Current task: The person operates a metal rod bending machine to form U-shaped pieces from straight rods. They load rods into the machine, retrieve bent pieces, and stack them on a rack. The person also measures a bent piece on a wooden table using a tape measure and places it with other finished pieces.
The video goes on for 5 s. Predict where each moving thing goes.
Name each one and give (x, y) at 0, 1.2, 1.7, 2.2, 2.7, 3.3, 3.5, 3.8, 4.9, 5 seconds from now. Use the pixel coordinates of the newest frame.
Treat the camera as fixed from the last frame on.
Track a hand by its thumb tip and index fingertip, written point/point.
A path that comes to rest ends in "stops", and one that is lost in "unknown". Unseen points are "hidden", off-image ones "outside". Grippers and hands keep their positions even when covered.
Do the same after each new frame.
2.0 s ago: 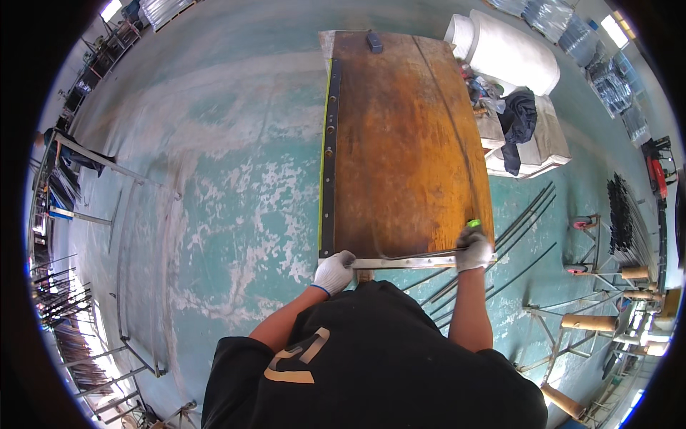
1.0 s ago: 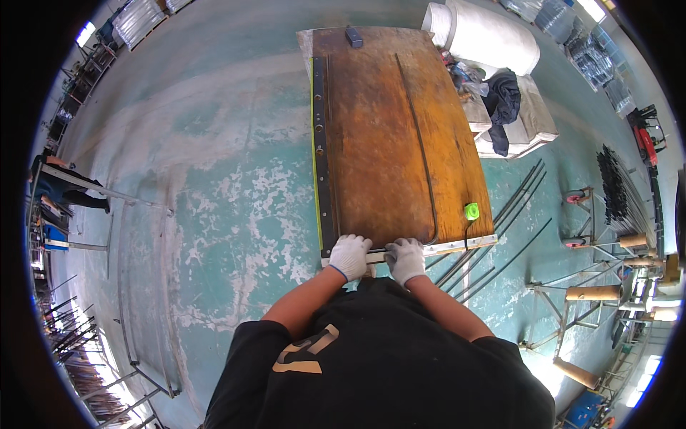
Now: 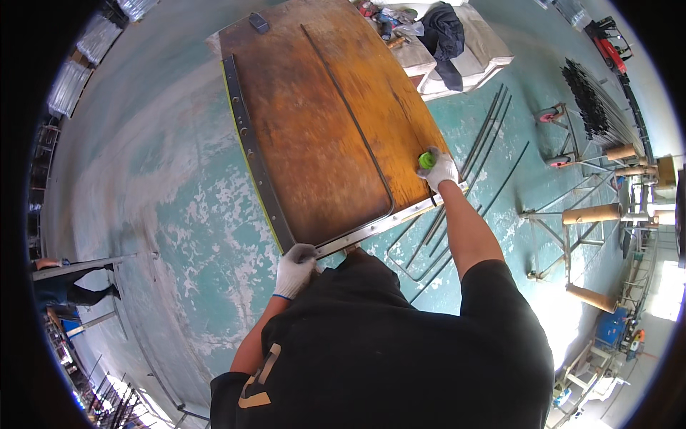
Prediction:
U-shaped black metal rod: (316, 156) (316, 156) (335, 126) (337, 136) (335, 142) (333, 149) (332, 149) (327, 149) (329, 100) (307, 81)
green tape measure: (427, 161) (147, 189) (152, 125) (176, 82) (182, 76) (184, 72) (184, 72) (191, 62) (237, 34) (237, 34)
left hand: (310, 255)/(311, 250) (181, 194)/(184, 198) (163, 135)/(163, 142) (185, 93)/(183, 102) (190, 87)/(187, 95) (192, 82)/(189, 90) (192, 83)/(188, 90) (199, 71)/(198, 80) (220, 82)/(223, 76) (216, 88)/(221, 82)
right hand: (422, 174)/(429, 151) (217, 150)/(222, 156) (323, 52)/(329, 49) (323, 49)/(326, 47) (324, 48)/(326, 48) (325, 46)/(325, 45) (325, 46)/(326, 46) (323, 47)/(326, 47) outside outside

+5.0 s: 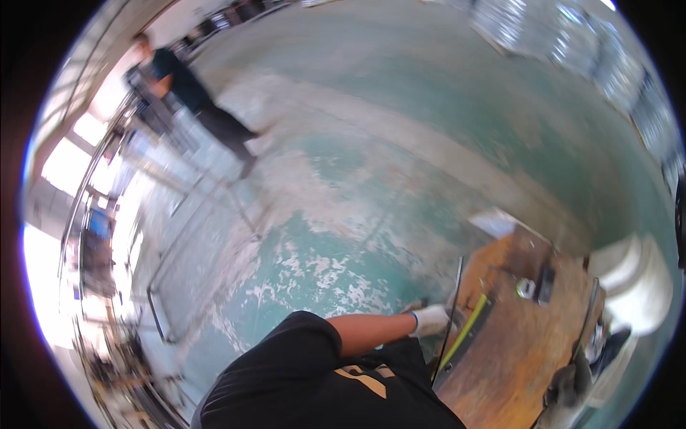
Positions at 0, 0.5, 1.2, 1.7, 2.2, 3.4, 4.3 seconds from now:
U-shaped black metal rod: (502, 363) (267, 365) (162, 396) outside outside outside hidden
left hand: (453, 329)/(462, 321) (295, 339)/(322, 339) (179, 423)/(183, 418) outside outside outside outside

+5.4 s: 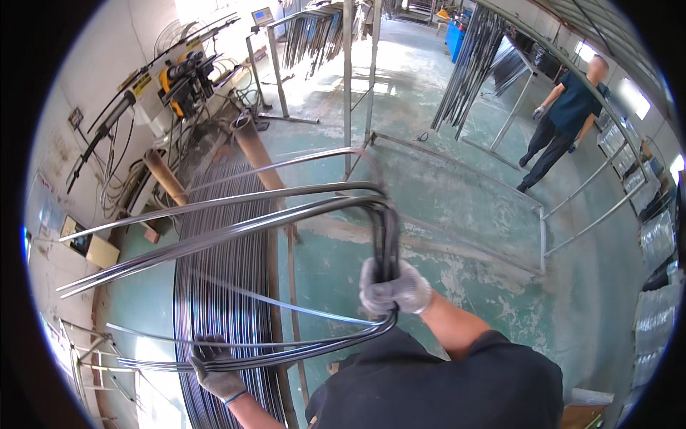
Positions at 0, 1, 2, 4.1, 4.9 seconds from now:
bundle of U-shaped metal rods: (281, 273) (458, 82) (348, 92) outside (414, 5)
left hand: (192, 355)/(199, 339) (340, 99)/(360, 111) (345, 65)/(357, 71) (320, 20)/(325, 24) (338, 36)/(339, 39)
right hand: (377, 293)/(372, 291) (552, 59)/(538, 54) (345, 83)/(345, 86) outside (432, 14)/(438, 22)

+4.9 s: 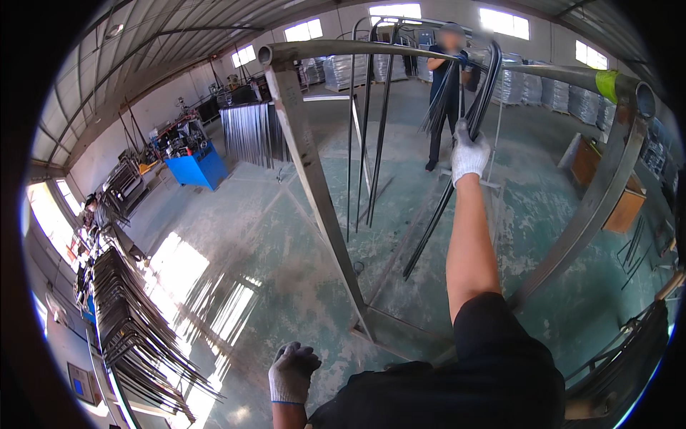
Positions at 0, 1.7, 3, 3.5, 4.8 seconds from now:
bundle of U-shaped metal rods: (420, 123) (465, 122) (465, 122) (465, 122) (484, 108)
left hand: (289, 348)/(296, 346) (289, 363)/(294, 362) (290, 237)/(294, 240) (305, 170)/(307, 172) (393, 116)/(394, 118)
right hand: (459, 120)/(460, 128) (326, 251)/(349, 207) (319, 206)/(330, 198) (378, 128)/(394, 124) (453, 72)/(460, 73)

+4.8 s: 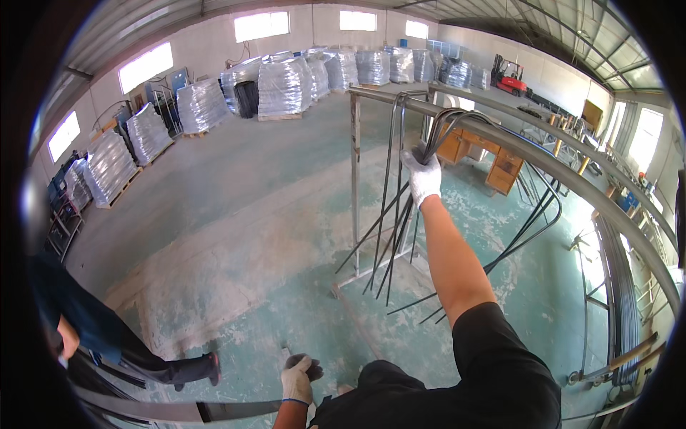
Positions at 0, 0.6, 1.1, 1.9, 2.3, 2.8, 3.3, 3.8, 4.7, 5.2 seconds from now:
bundle of U-shaped metal rods: (461, 204) (366, 136) (267, 131) (246, 337) (209, 387) (198, 406) (154, 393) (114, 393) (95, 394) (122, 414)
left hand: (306, 359)/(306, 357) (285, 267)/(286, 269) (264, 270)/(266, 273) (258, 350)/(254, 361) (244, 427)/outside outside (179, 427)/outside (169, 416)/outside (149, 419)/(154, 424) (164, 419)/(175, 423)
right hand: (403, 152)/(413, 146) (314, 100)/(318, 102) (236, 119)/(238, 119) (247, 233)/(245, 235) (202, 311)/(204, 309) (172, 357)/(156, 356) (127, 387)/(116, 395) (100, 399)/(91, 396) unknown

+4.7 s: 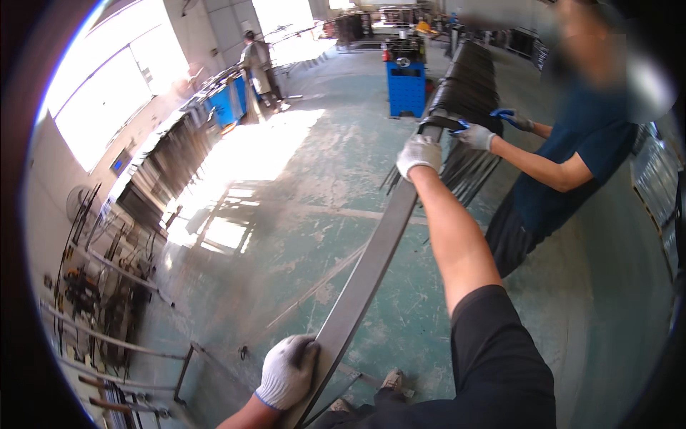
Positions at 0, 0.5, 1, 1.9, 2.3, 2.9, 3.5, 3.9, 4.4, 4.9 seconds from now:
bundle of U-shaped metal rods: (439, 161) (398, 214) hidden hidden hidden hidden hidden hidden hidden hidden
left hand: (314, 348)/(314, 342) (299, 380)/(307, 371) (234, 413)/(236, 412) (151, 332)/(153, 329) (131, 305)/(133, 302) (118, 284)/(118, 279) (108, 278)/(109, 274) (98, 290)/(99, 285) (97, 307)/(98, 304) (94, 322)/(96, 325)
right hand: (406, 151)/(412, 148) (393, 206)/(399, 203) (377, 264)/(386, 250) (167, 334)/(169, 335) (147, 301)/(150, 304) (128, 275)/(131, 277) (113, 274)/(115, 275) (100, 286)/(101, 287) (99, 300)/(99, 302) (95, 302)/(96, 302)

